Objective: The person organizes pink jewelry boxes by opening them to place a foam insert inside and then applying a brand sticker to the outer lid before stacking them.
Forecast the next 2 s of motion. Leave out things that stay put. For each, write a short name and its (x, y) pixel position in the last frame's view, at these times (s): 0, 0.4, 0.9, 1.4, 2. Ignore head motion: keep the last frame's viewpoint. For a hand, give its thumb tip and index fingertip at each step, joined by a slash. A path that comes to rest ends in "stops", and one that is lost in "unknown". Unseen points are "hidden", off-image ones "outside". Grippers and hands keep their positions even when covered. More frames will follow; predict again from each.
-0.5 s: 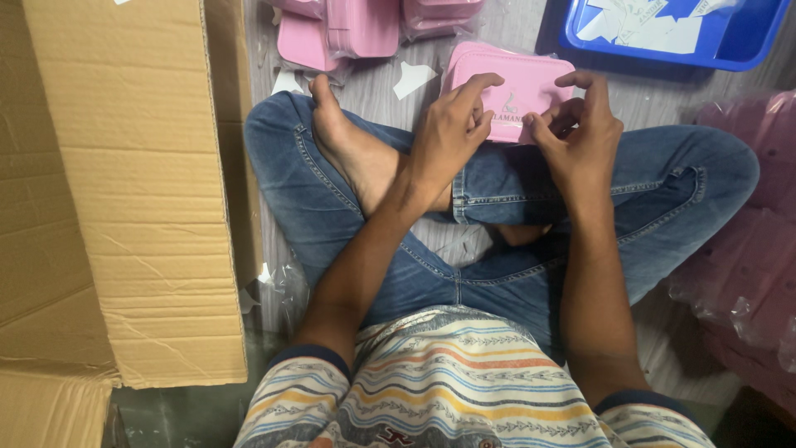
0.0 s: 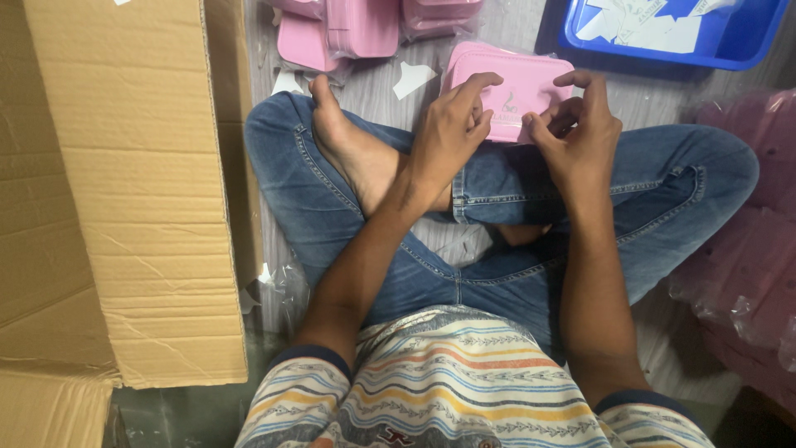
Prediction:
left hand: (489, 113)/(499, 77) (481, 114)/(456, 49) (491, 135)/(486, 53) (495, 92)/(480, 39) (473, 81)/(459, 25)
right hand: (530, 115)/(562, 83) (529, 116)/(567, 91) (512, 100)/(521, 100) stops

